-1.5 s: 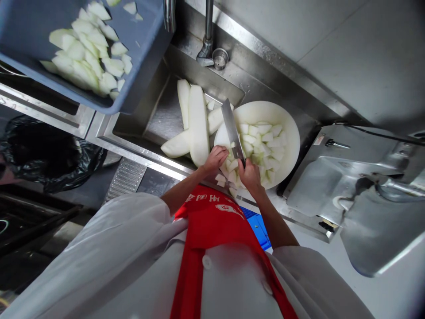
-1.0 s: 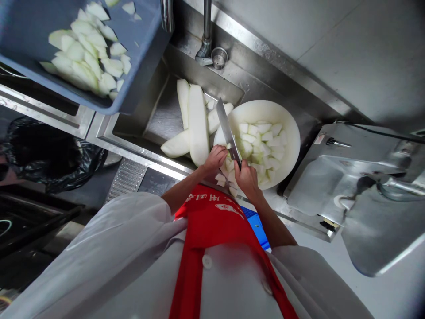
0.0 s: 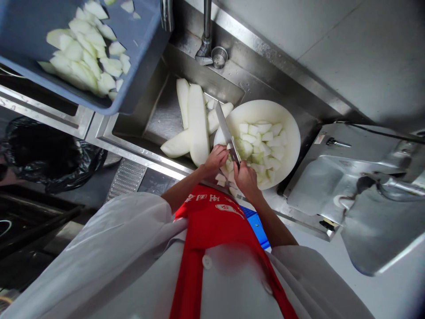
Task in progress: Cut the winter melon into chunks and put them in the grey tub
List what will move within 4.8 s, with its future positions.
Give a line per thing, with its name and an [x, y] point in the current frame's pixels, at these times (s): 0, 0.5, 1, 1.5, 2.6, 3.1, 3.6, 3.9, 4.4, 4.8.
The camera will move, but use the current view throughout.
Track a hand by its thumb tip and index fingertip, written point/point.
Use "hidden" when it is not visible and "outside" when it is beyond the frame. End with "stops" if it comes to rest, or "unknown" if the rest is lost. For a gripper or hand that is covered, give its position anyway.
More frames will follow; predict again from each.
steel cleaver with black handle: [226, 131] [244, 125] [212, 126] [117, 83] outside [131, 71] [312, 234] [305, 238] [307, 229] [310, 226]
bunch of winter melon chunks: hidden [238, 152] [227, 136] [53, 68] outside hidden hidden hidden hidden hidden
left hand: [228, 154]/[231, 154] [229, 152]/[230, 152] [253, 182]/[268, 156] [129, 106]/[112, 60] [20, 34]/outside [50, 63]/[56, 46] unknown
right hand: [235, 164]/[239, 167] [251, 161]/[254, 163] [251, 164]/[258, 160] [144, 99]/[148, 93] [79, 55]/[106, 75] [152, 126]/[171, 134] [282, 249]/[278, 245] [285, 253]/[279, 250] [291, 246]/[283, 240] [291, 243]/[283, 241]

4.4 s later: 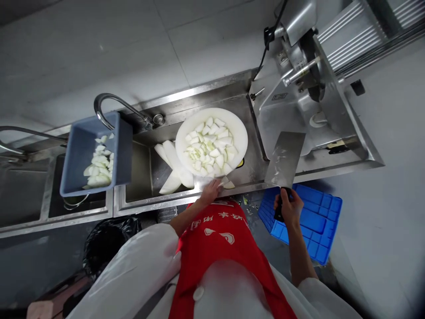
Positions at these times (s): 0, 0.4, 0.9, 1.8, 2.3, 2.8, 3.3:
steel cleaver with black handle: [284, 162] [288, 157] [289, 168] [252, 159] [225, 167] [195, 166] [159, 165]
bunch of winter melon chunks: hidden hidden hidden [220, 156] [218, 152] [220, 152] [149, 145]
left hand: [219, 182]/[219, 178] [229, 174]/[230, 166] [234, 194]/[232, 186] [222, 165]/[211, 154] [228, 160]/[219, 148] [228, 160]/[224, 149] [158, 158]/[151, 146]
right hand: [281, 186]/[281, 190] [284, 185]/[286, 191] [285, 192]/[286, 198] [254, 176]/[257, 181] [222, 175]/[227, 179] unknown

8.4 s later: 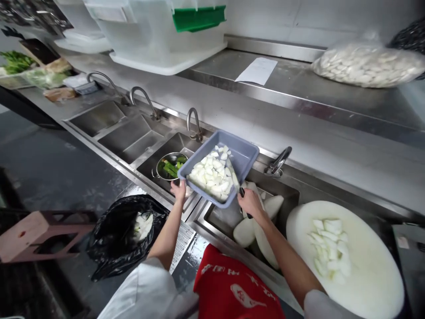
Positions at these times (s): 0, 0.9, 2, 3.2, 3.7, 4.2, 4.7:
steel cleaver with black handle: [235, 180] [304, 238] [335, 281] [242, 189] [231, 192] [375, 291] [377, 275]
bunch of winter melon chunks: [332, 259] [332, 259] [341, 256] [237, 188] [218, 181] [229, 184] hidden
left hand: [185, 178]/[176, 179] [187, 183]/[180, 180] [348, 274]/[343, 251] unknown
right hand: [240, 194]/[240, 197] [316, 282]/[322, 283] [330, 292]/[330, 300] [243, 198]/[243, 205] [236, 204]/[241, 211] [365, 318]/outside [373, 299]/[370, 310]

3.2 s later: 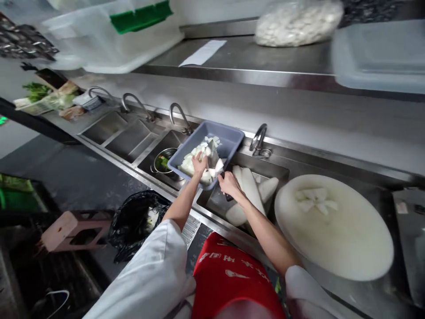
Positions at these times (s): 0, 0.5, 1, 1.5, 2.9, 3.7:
steel cleaver with black handle: [216, 168] [207, 172] [346, 247] [361, 237] [217, 170] [269, 195]
bunch of winter melon chunks: [210, 167] [196, 164] [207, 166] hidden hidden hidden
bunch of winter melon chunks: [317, 200] [317, 200] [317, 200] [317, 197] [211, 157] [209, 161]
right hand: [218, 176]/[219, 182] [212, 182]/[217, 188] [332, 270]/[332, 286] [352, 258]/[352, 270] [215, 175]/[219, 177] [286, 234]/[287, 235]

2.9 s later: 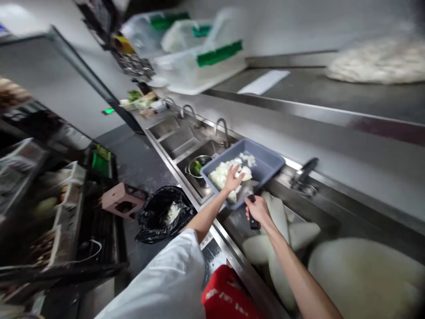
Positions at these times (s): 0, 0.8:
steel cleaver with black handle: [246, 192] [303, 245]
left hand: [242, 172]/[237, 165] [240, 172]/[243, 174]
right hand: [242, 196]/[246, 201] [320, 312]/[321, 313]

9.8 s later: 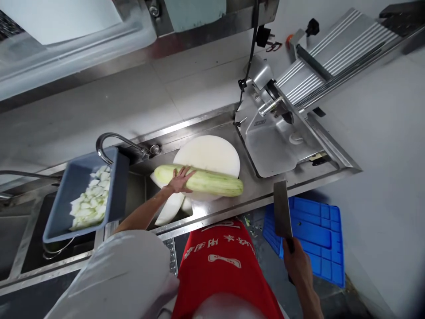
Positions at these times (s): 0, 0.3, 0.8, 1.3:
steel cleaver with black handle: [282, 211] [271, 204] [263, 210] [255, 209]
left hand: [191, 191]/[195, 171] [189, 190]/[194, 169] [171, 166]/[166, 163] [158, 166]/[161, 168]
right hand: [284, 240]/[284, 240] [275, 230]/[276, 229] [261, 238]/[266, 239] [250, 237]/[254, 238]

